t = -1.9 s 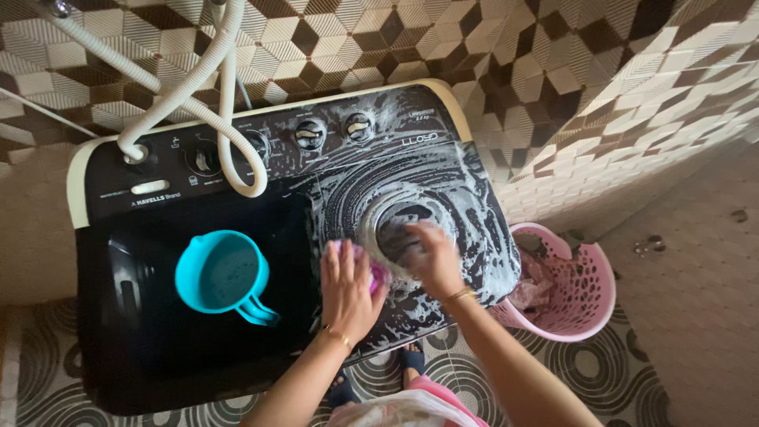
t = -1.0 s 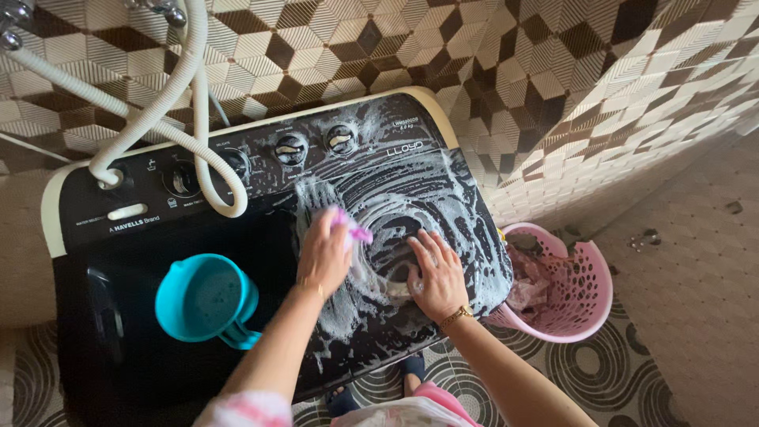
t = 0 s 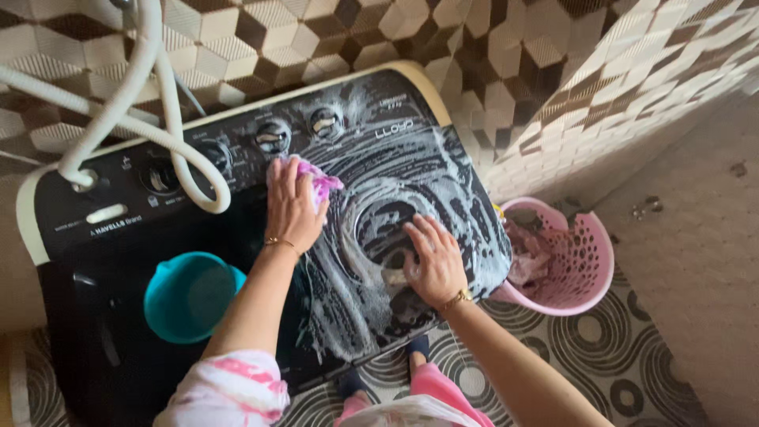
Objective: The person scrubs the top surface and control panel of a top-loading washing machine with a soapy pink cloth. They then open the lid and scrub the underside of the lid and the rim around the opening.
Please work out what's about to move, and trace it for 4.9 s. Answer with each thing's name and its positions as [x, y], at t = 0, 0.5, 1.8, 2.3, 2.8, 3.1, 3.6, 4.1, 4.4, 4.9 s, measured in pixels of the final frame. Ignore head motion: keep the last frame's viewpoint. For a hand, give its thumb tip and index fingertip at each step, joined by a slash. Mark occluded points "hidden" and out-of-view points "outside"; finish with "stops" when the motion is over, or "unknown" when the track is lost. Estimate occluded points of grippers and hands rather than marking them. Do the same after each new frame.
pink soapy cloth: [315, 184] [421, 338] [404, 314] [447, 198] [502, 253] [461, 163] [457, 183] [409, 80] [414, 103] [391, 148]
left hand: [327, 197]/[310, 176] [414, 365]/[434, 340] [415, 333]/[415, 308] [464, 208]/[444, 194] [495, 263]/[499, 238] [472, 165]/[459, 148] [468, 203]/[457, 183] [417, 90]/[406, 107] [422, 113]/[403, 104] [402, 157]/[380, 137]
right hand: [409, 255]/[408, 224] [438, 238]/[434, 222] [481, 254]/[484, 231] [486, 259]/[490, 238] [525, 241]/[482, 230] [511, 241]/[480, 234] [481, 235]/[489, 221] [457, 246]/[484, 218] [457, 248]/[483, 218] [459, 241]/[485, 214]

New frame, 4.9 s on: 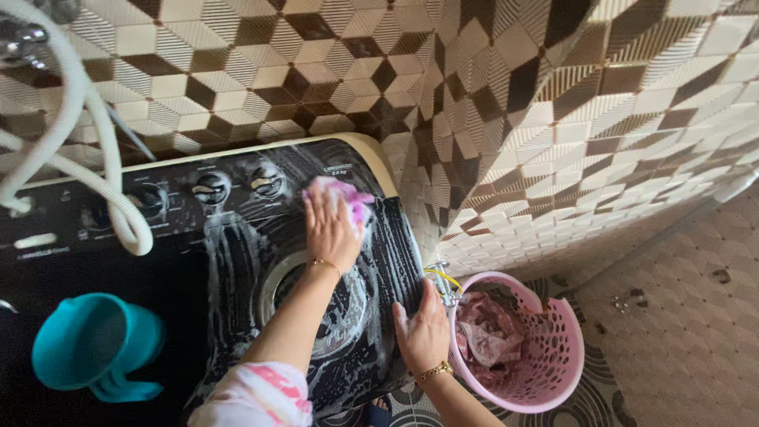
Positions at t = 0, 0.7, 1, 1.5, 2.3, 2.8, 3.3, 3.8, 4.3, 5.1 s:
pink soapy cloth: [344, 199] [303, 214] [257, 210] [357, 221] [364, 165] [394, 209] [354, 167] [227, 148] [274, 151] [236, 189]
left hand: [354, 210]/[335, 187] [313, 227]/[300, 208] [267, 220]/[246, 202] [360, 220]/[357, 213] [360, 165]/[358, 151] [396, 214]/[391, 200] [352, 171]/[352, 164] [235, 150]/[216, 149] [280, 161]/[268, 141] [257, 223]/[259, 197]

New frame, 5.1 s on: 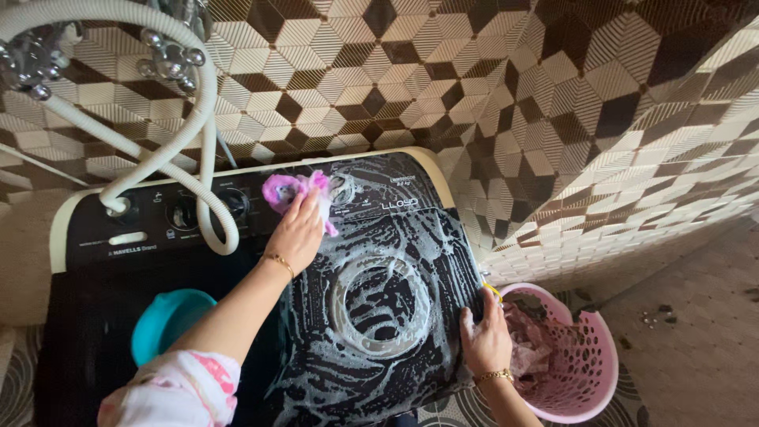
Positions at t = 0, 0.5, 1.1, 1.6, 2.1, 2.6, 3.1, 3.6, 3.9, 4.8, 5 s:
pink soapy cloth: [299, 195] [300, 205] [313, 242] [314, 261] [316, 235] [344, 220] [350, 218] [362, 195] [340, 199] [356, 221] [350, 193]
left hand: [318, 228]/[319, 203] [318, 247]/[319, 220] [341, 279]/[345, 258] [294, 294]/[292, 263] [322, 294]/[301, 270] [352, 253]/[342, 213] [342, 233]/[331, 202] [351, 239]/[323, 199] [353, 238]/[327, 200] [346, 237]/[329, 204] [349, 240]/[330, 208]
right hand: [466, 310]/[486, 287] [468, 314]/[489, 291] [433, 306]/[448, 278] [313, 285]/[324, 241] [329, 255]/[319, 219] [356, 216]/[354, 200] [348, 236]/[343, 215] [362, 192]/[353, 191] [340, 204]/[327, 202] [350, 234]/[353, 208] [354, 207]/[348, 184]

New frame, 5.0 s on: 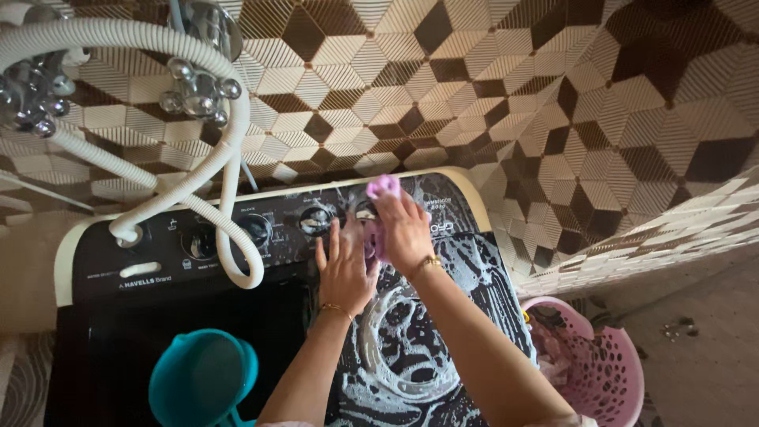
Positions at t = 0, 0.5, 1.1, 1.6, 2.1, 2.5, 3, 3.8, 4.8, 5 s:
pink soapy cloth: [381, 211] [363, 209] [390, 204] [456, 246] [415, 185] [465, 283] [459, 254] [472, 319] [503, 335] [489, 271]
left hand: [378, 263]/[357, 227] [378, 263]/[361, 226] [378, 263]/[354, 224] [377, 259]/[355, 220] [380, 264]/[351, 226] [370, 281]/[345, 241] [358, 343]/[334, 311] [360, 353]/[332, 313] [406, 365]/[382, 314] [419, 340]/[398, 288]
right hand: [385, 227]/[378, 201] [365, 215]/[338, 199] [404, 208]/[373, 169] [456, 241]/[492, 215] [408, 188]/[404, 154] [449, 304]/[472, 260] [438, 259]/[452, 231] [471, 339]/[457, 310] [476, 362]/[482, 324] [467, 286]/[495, 254]

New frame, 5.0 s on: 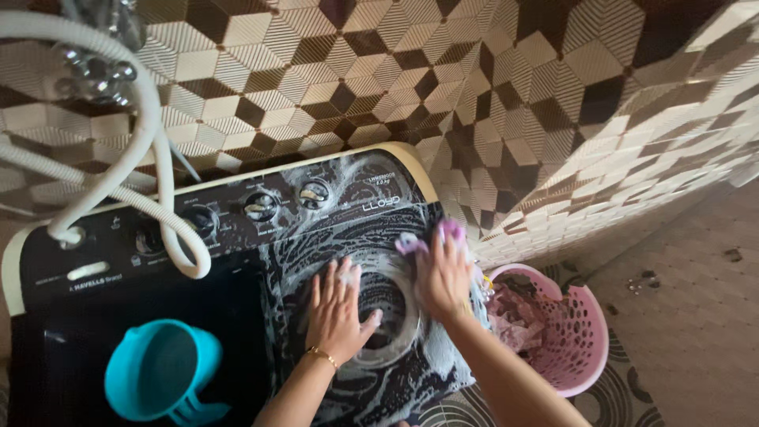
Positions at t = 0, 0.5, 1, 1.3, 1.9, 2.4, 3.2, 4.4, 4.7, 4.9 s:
pink soapy cloth: [439, 240] [361, 170] [435, 235] [410, 181] [451, 275] [428, 216] [363, 264] [295, 364] [425, 330] [417, 334]
left hand: [377, 310]/[354, 264] [380, 250]/[360, 208] [380, 250]/[361, 206] [381, 249]/[362, 204] [376, 266]/[365, 226] [364, 333]/[336, 294] [318, 330]/[285, 303] [261, 339]/[267, 317] [310, 357]/[295, 331] [319, 367]/[307, 337]
right hand: [420, 256]/[443, 224] [357, 168]/[354, 155] [433, 227]/[426, 223] [393, 184]/[412, 149] [434, 303]/[442, 265] [392, 235]/[417, 200] [348, 279]/[354, 259] [293, 416]/[284, 385] [428, 347]/[410, 331] [411, 346]/[401, 345]

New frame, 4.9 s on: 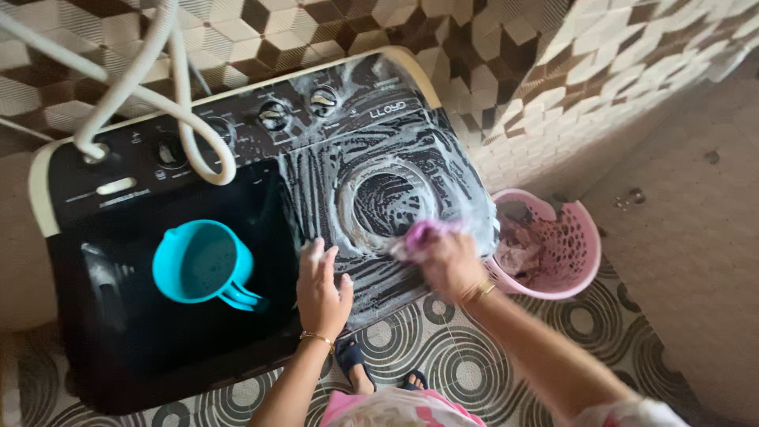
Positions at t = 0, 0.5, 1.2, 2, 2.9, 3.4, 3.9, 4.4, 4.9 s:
pink soapy cloth: [429, 237] [366, 243] [387, 169] [396, 175] [407, 247] [429, 241] [374, 250] [458, 177] [475, 230]
left hand: [345, 276]/[333, 247] [340, 281]/[326, 250] [341, 278]/[331, 247] [344, 282]/[330, 252] [358, 288]/[342, 252] [358, 285]/[346, 250] [352, 279]/[343, 253] [406, 275]/[386, 225] [415, 258]/[399, 207]
right hand: [425, 247]/[416, 250] [362, 259]/[356, 235] [385, 187]/[383, 167] [388, 203]/[386, 186] [396, 267]/[396, 249] [429, 258]/[417, 252] [371, 278]/[357, 255] [427, 194]/[448, 170] [432, 246]/[467, 220]

